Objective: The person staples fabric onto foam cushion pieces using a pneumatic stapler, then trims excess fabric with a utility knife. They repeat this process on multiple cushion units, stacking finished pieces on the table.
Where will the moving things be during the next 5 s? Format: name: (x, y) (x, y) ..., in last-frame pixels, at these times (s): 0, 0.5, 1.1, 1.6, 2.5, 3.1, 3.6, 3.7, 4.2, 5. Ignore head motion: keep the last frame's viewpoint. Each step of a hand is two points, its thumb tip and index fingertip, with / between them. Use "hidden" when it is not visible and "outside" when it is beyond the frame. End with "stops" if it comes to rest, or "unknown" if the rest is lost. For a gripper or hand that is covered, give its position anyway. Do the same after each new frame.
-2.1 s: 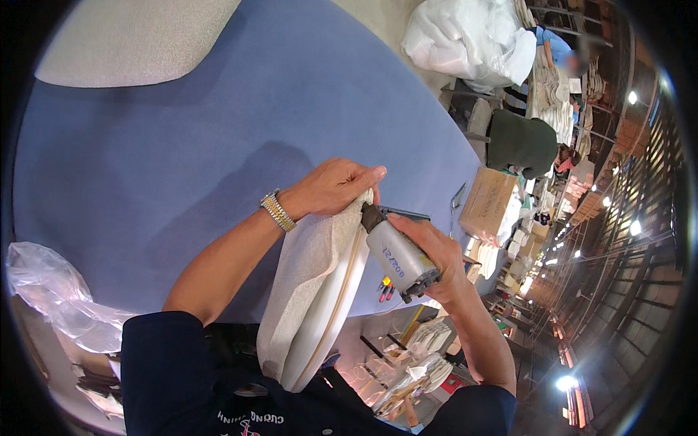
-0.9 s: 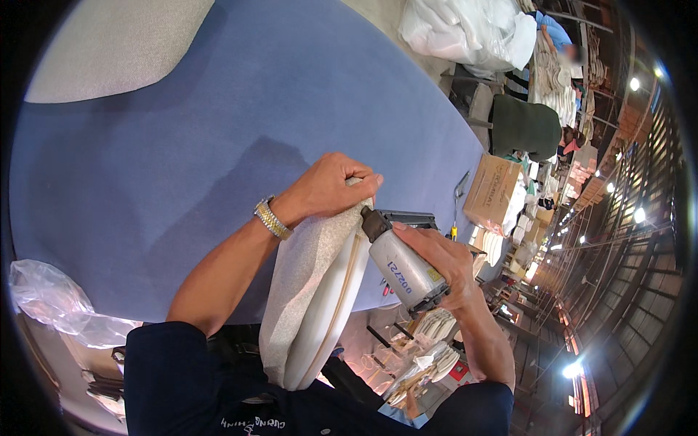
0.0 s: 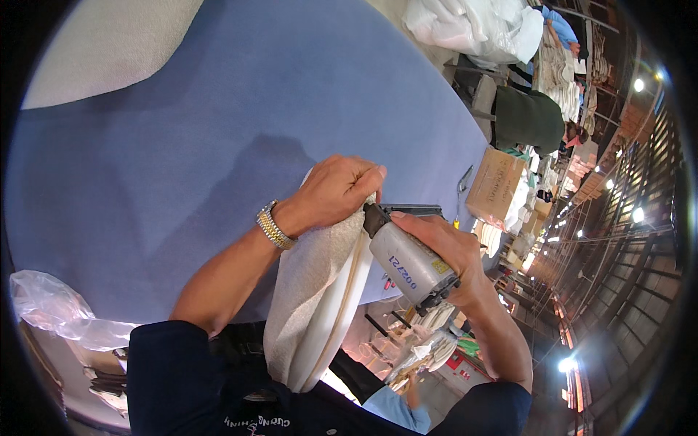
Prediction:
beige fabric-covered foam cushion: (316, 292) (324, 292) (324, 289) (306, 279) (260, 258) stops
silver pneumatic stapler: (410, 253) (417, 250) (415, 249) (422, 249) (429, 296) (382, 289) (359, 339) (347, 338) (350, 332) (366, 328)
left hand: (383, 172)/(371, 198) (387, 165)/(368, 196) (388, 158)/(360, 190) (353, 132)/(351, 170) (415, 302)/(427, 275) (341, 332)/(336, 314) (319, 368)/(328, 353) (308, 368)/(315, 353) (323, 377)/(325, 362) (352, 373)/(353, 358)
right hand: (404, 279)/(398, 213) (411, 271)/(398, 207) (409, 269)/(400, 205) (402, 265)/(420, 229) (446, 296)/(447, 277) (391, 278)/(379, 272) (358, 329)/(349, 322) (360, 328)/(352, 322) (447, 281)/(448, 274) (477, 263)/(477, 259)

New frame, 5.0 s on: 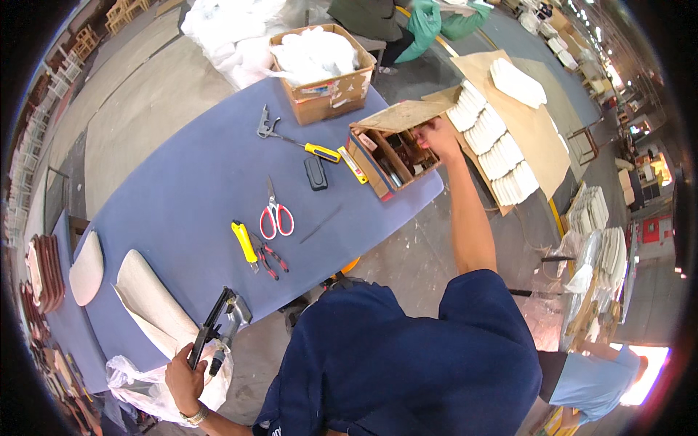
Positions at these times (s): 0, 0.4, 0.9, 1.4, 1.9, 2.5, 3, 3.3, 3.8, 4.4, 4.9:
silver pneumatic stapler: (222, 324) (218, 325) (219, 325) (219, 324) (218, 317) (220, 324) (220, 323) (218, 322) (227, 325) (236, 332) (239, 336)
strip of staples: hidden hidden hidden hidden (450, 196) (408, 184) (393, 241) (339, 214) (321, 197) (313, 178) (245, 256)
left hand: (204, 367)/(190, 348) (210, 360)/(192, 343) (213, 359)/(193, 345) (206, 357)/(185, 340) (199, 353)/(181, 338) (199, 359)/(182, 346) (198, 359)/(181, 344) (202, 357)/(183, 341) (218, 369)/(195, 350) (228, 375)/(204, 357) (250, 378)/(224, 363)
right hand: (417, 130)/(414, 126) (383, 165)/(381, 160) (389, 173)/(390, 165) (415, 143)/(409, 138) (452, 207)/(448, 205) (418, 179)/(415, 176) (398, 250)/(393, 254) (344, 217)/(346, 216) (316, 189)/(323, 189) (320, 157)/(325, 158) (248, 232)/(249, 238)

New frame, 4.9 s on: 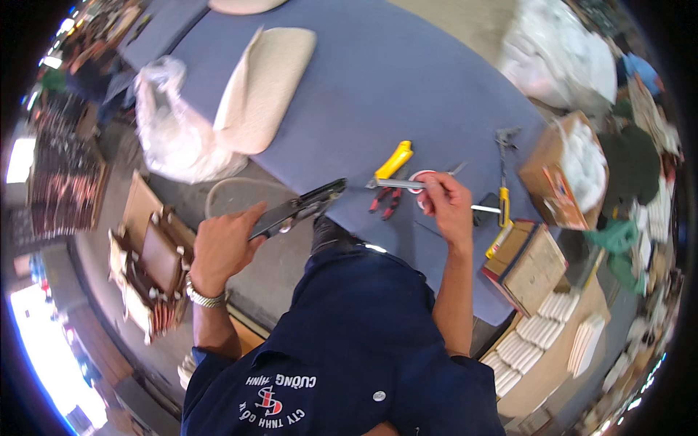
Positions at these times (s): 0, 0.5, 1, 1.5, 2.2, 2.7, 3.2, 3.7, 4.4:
silver pneumatic stapler: (303, 209) (287, 223) (294, 222) (277, 216) (156, 217) (138, 193) (311, 112) (381, 137) (372, 116)
strip of staples: (399, 184) (321, 194) (319, 190) hidden hidden hidden hidden hidden hidden
left hand: (260, 241)/(262, 205) (274, 256)/(268, 227) (276, 260)/(268, 233) (245, 269)/(236, 240) (157, 244)/(146, 220) (160, 212)/(138, 181) (84, 139)/(78, 95) unknown
right hand: (429, 180)/(420, 181) (328, 174)/(328, 182) (335, 177)/(332, 175) (334, 192)/(314, 193) (198, 170)/(187, 195) (170, 164)/(169, 175) (334, 110)/(342, 109) (382, 115)/(394, 115) (374, 139)/(388, 130)

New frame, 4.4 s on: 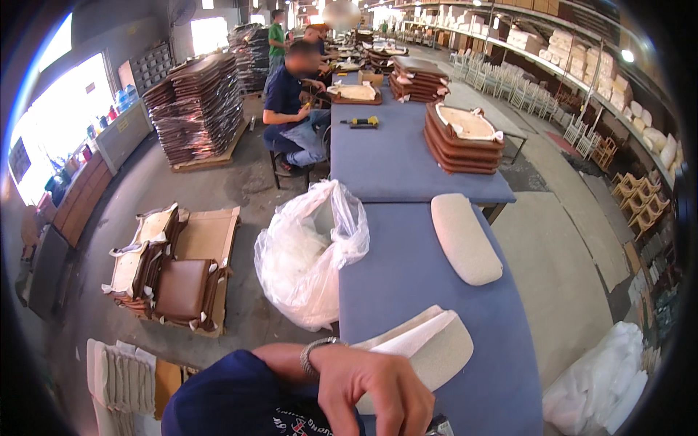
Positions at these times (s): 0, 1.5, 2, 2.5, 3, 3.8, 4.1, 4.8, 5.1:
beige fabric-covered foam cushion: (423, 349) (423, 349) (423, 349) (423, 349) (423, 349) (406, 362) (412, 364) (471, 364) (453, 381)
silver pneumatic stapler: (440, 427) hidden outside hidden hidden (425, 435) stops
left hand: outside outside outside outside outside (352, 348)/(344, 348) (354, 357)/(351, 375) (429, 376)/(444, 349) (440, 415)/(464, 382)
right hand: outside (418, 431)/(440, 434) (417, 430)/(439, 434) (420, 430)/(441, 435) (417, 433)/outside (417, 412)/(425, 411) (425, 398)/(420, 397) (424, 399)/(411, 383) (417, 398)/(416, 385)

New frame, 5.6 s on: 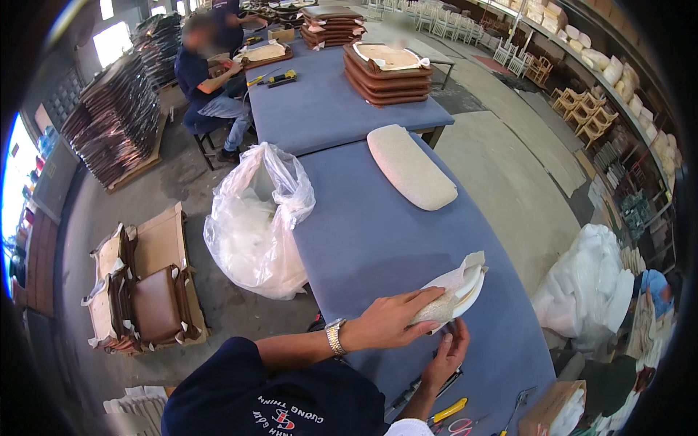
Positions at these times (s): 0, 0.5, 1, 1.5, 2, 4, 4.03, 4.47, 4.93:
beige fabric-covered foam cushion: (449, 294) (431, 296) (414, 287) (404, 290) (410, 295) (436, 292) (438, 289) (443, 288) (439, 294)
left hand: (433, 326)/(441, 289) (395, 335)/(404, 297) (359, 335)/(356, 309) (356, 338)/(350, 311) (359, 347)/(359, 318) (472, 253)/(473, 267) (471, 254)/(472, 268) (474, 265)/(480, 261) (469, 276)/(482, 261)
right hand: (450, 334)/(457, 320) (430, 322)/(448, 303) (395, 336)/(407, 323) (377, 342)/(381, 332) (368, 340)/(374, 327) (470, 272)/(469, 270) (469, 273)/(468, 272) (450, 351)/(462, 348) (435, 380)/(459, 376)

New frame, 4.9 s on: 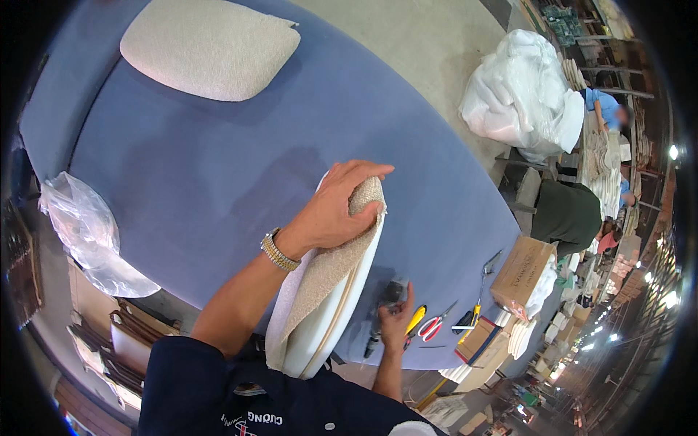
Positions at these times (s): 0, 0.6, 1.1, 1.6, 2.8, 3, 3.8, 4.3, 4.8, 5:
beige fabric-covered foam cushion: (325, 281) (323, 278) (324, 274) (328, 261) (325, 261) (325, 273) (307, 237) (292, 230) (259, 312) (270, 323)
silver pneumatic stapler: (390, 305) (421, 254) (418, 249) (425, 235) (421, 238) (420, 226) (371, 284) stops
left hand: (370, 207)/(389, 169) (369, 223)/(389, 166) (368, 230)/(391, 166) (371, 201)/(391, 173) (385, 149)/(374, 187) (384, 150)/(374, 184) unknown
right hand: (380, 305)/(407, 285) (407, 268)/(406, 208) (410, 273)/(399, 199) (414, 256)/(397, 191) (405, 248)/(390, 178) (410, 239)/(392, 175) (305, 284)/(310, 266) (275, 290)/(285, 268) (304, 323)/(308, 301) (338, 284)/(365, 257)

